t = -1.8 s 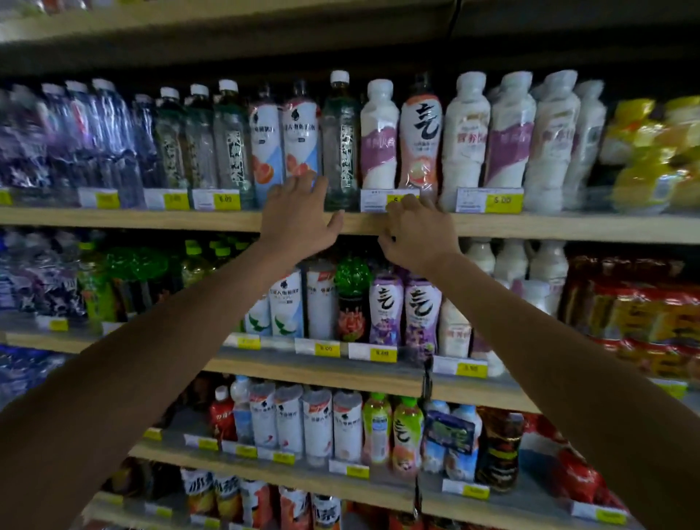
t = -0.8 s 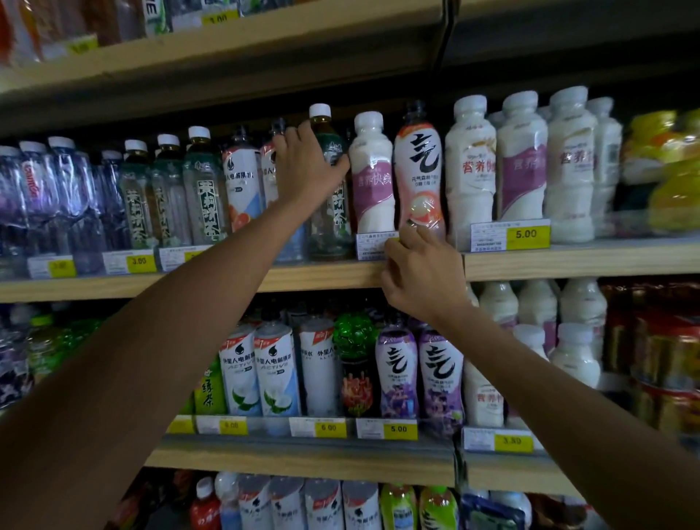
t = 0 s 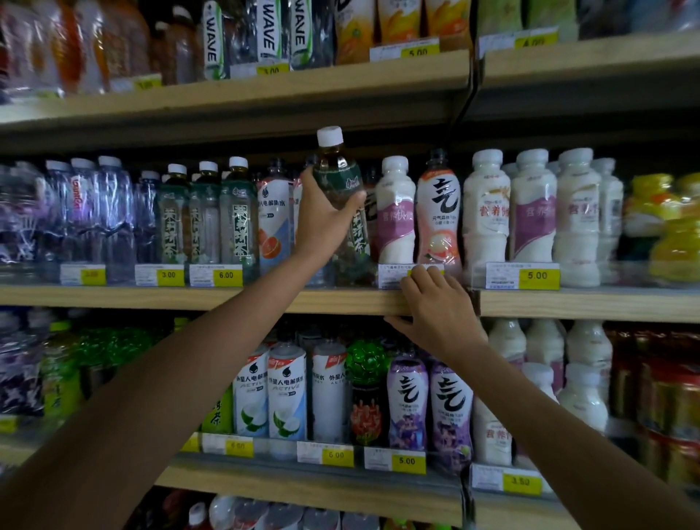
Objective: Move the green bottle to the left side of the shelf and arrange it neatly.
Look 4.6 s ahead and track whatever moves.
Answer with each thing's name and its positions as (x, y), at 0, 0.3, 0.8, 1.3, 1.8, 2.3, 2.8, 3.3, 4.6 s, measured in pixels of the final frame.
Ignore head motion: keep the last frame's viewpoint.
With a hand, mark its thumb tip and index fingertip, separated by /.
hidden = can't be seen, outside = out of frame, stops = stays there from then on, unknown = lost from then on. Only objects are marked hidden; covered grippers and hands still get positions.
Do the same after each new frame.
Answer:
dark green jasmine tea bottle with white cap: (342, 208) (280, 174) (112, 216) (75, 195) (93, 190) (133, 219) stops
left hand: (362, 193)/(321, 164) (290, 152)/(250, 132) (121, 194)/(95, 177) (81, 178)/(47, 160) (109, 180)/(73, 156) (144, 200)/(118, 180) (141, 200)/(120, 183) (140, 198)/(117, 187) (129, 219)/(113, 199)
right hand: (396, 326)/(413, 298) (341, 327)/(352, 298) (200, 321)/(212, 295) (166, 322)/(178, 296) stops

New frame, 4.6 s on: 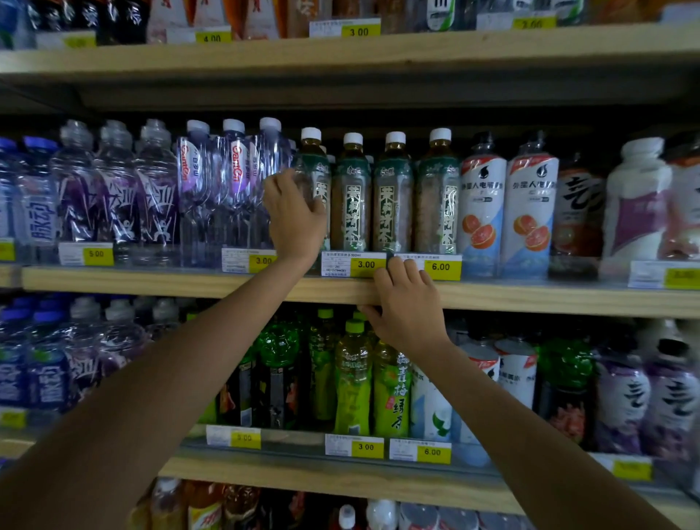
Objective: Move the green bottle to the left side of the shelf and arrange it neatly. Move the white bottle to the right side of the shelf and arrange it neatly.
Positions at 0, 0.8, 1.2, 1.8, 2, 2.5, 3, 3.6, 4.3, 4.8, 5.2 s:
white bottle with purple label: (635, 210) (635, 210) (635, 210) (644, 206) (655, 202) outside outside outside outside outside outside
left hand: (317, 197)/(297, 172) (579, 282)/(563, 235) (606, 297)/(566, 253) (607, 297)/(565, 256) (608, 296)/(566, 258) (608, 292)/(578, 245) outside outside outside outside outside
right hand: (367, 316)/(386, 291) (641, 286)/(649, 274) (647, 240)/(671, 212) (618, 220)/(663, 189) (625, 220)/(670, 190) outside outside outside outside outside outside

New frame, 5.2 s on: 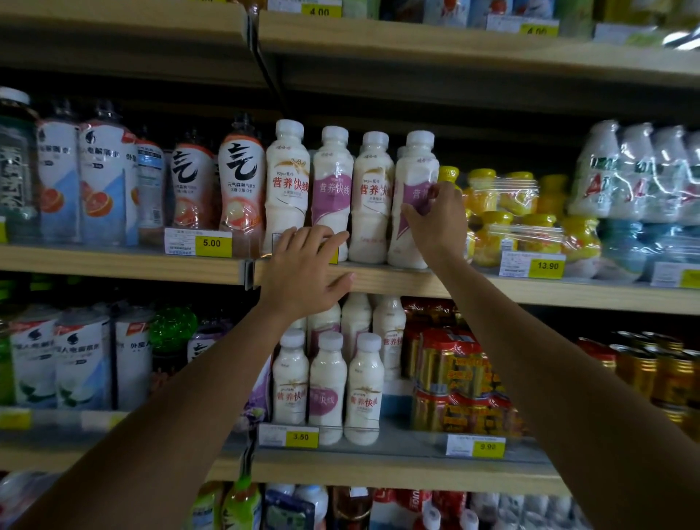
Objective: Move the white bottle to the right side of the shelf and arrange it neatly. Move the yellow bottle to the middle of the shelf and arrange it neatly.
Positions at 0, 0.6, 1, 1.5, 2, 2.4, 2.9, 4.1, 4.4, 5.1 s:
white bottle with purple label: (415, 200) (415, 195) (412, 222) stops
left hand: (350, 270)/(339, 237) (351, 270)/(343, 228) (323, 360)/(313, 310) (193, 468)/(186, 414) outside outside outside outside outside outside
right hand: (405, 204)/(430, 190) (403, 243)/(417, 222) (373, 342)/(388, 318) (251, 444)/(277, 420) (33, 463)/(69, 435) outside outside outside outside outside

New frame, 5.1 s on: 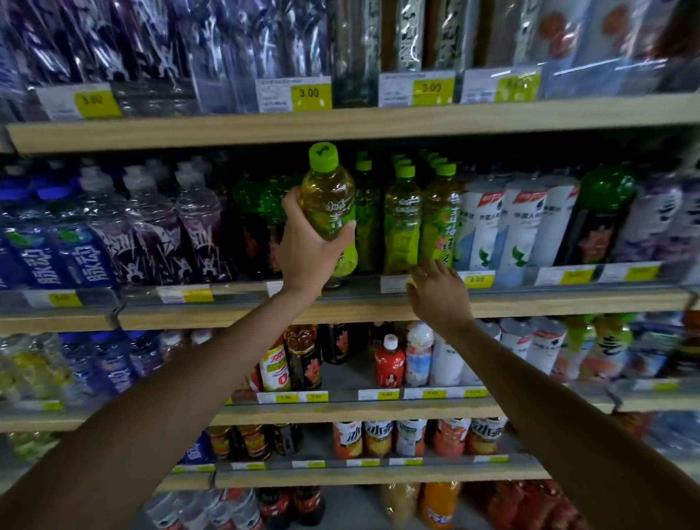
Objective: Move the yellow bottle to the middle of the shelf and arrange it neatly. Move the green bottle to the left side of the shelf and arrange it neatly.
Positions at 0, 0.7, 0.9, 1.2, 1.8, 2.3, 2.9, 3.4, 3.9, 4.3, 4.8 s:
yellow-green tea bottle with lime cap: (329, 214) (363, 228) stops
green bottle with black flower label: (597, 216) (597, 216) (597, 216) (597, 216) (597, 216) (597, 216) (597, 216) (597, 216) (595, 214) (609, 208) (592, 209)
left hand: (353, 221)/(304, 190) (384, 226)/(341, 202) (383, 223)/(340, 203) (383, 225)/(345, 207) (398, 280)/(381, 264) (454, 293)/(442, 265) (547, 288)/(539, 271) (543, 289)/(540, 262) (544, 288)/(543, 259) (541, 289)/(541, 261) (548, 287)/(549, 258)
right hand: (413, 290)/(416, 276) (448, 291)/(446, 284) (446, 288)/(447, 281) (447, 289)/(446, 280) (449, 291)/(447, 282) (501, 288)/(497, 267) (636, 219)/(649, 195) (595, 191)/(635, 151) (600, 201)/(636, 166) (609, 213)/(643, 174) (594, 224)/(621, 200)

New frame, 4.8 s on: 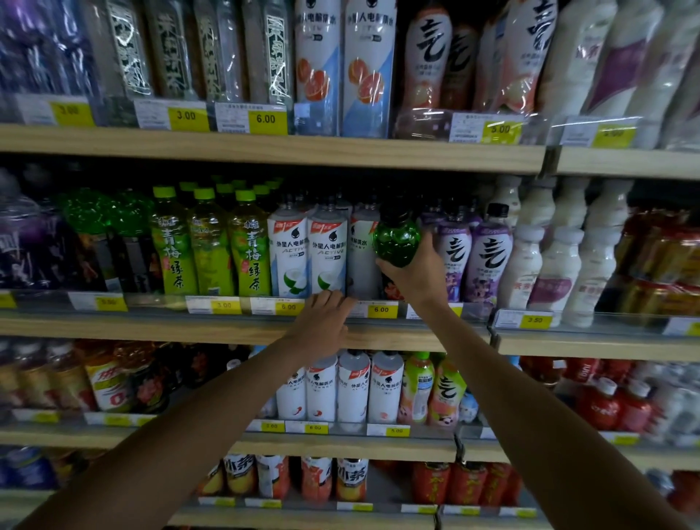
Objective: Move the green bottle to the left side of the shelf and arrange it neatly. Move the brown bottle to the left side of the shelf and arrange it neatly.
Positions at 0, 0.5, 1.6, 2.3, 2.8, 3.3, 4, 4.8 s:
green bottle with black flower label: (397, 246) (360, 250) (73, 239) (78, 235) (71, 241) (81, 238) stops
left hand: (348, 320)/(356, 290) (272, 326)/(269, 301) (19, 311)/(25, 281) (23, 320)/(24, 284) (23, 321)/(22, 284) (22, 320)/(22, 282) (20, 321)/(19, 283) (76, 405)/(78, 368)
right hand: (378, 259)/(411, 238) (335, 226)/(372, 211) outside/(74, 211) outside/(78, 212) outside/(46, 211) (3, 225)/(59, 200) (28, 238)/(55, 198) (118, 385)/(135, 361)

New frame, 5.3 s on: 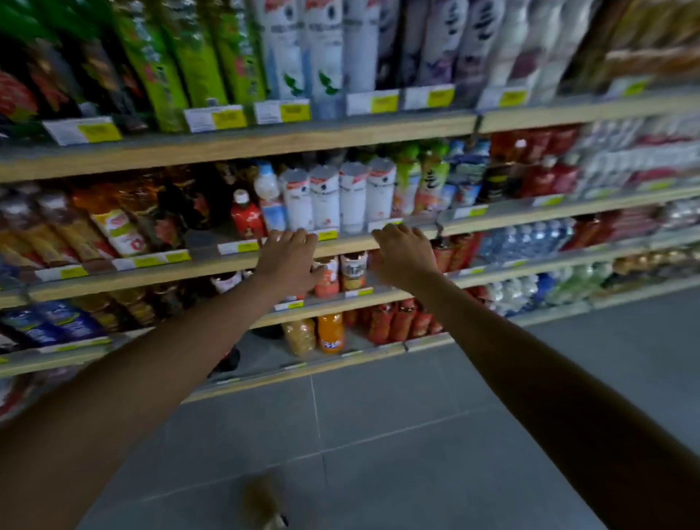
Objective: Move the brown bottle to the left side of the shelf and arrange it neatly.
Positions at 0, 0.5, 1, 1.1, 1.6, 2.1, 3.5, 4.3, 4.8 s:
brown tea bottle with black cap: (500, 169) (500, 169) (500, 169) (500, 169) (500, 169) (498, 162) (501, 204) (270, 234) (211, 204)
left hand: (325, 264)/(312, 236) (474, 277)/(460, 248) (506, 238)/(496, 217) (504, 234)/(495, 209) (472, 226)/(458, 201) (461, 237)/(451, 211) (424, 249)/(415, 217) (215, 276)/(193, 245) (185, 290)/(173, 257)
right hand: (371, 255)/(376, 235) (511, 262)/(514, 246) (547, 231)/(550, 219) (546, 226)/(548, 217) (507, 186)/(512, 177) (488, 170)/(508, 153) (488, 216)/(504, 193) (258, 247)/(281, 223) (197, 221)/(226, 193)

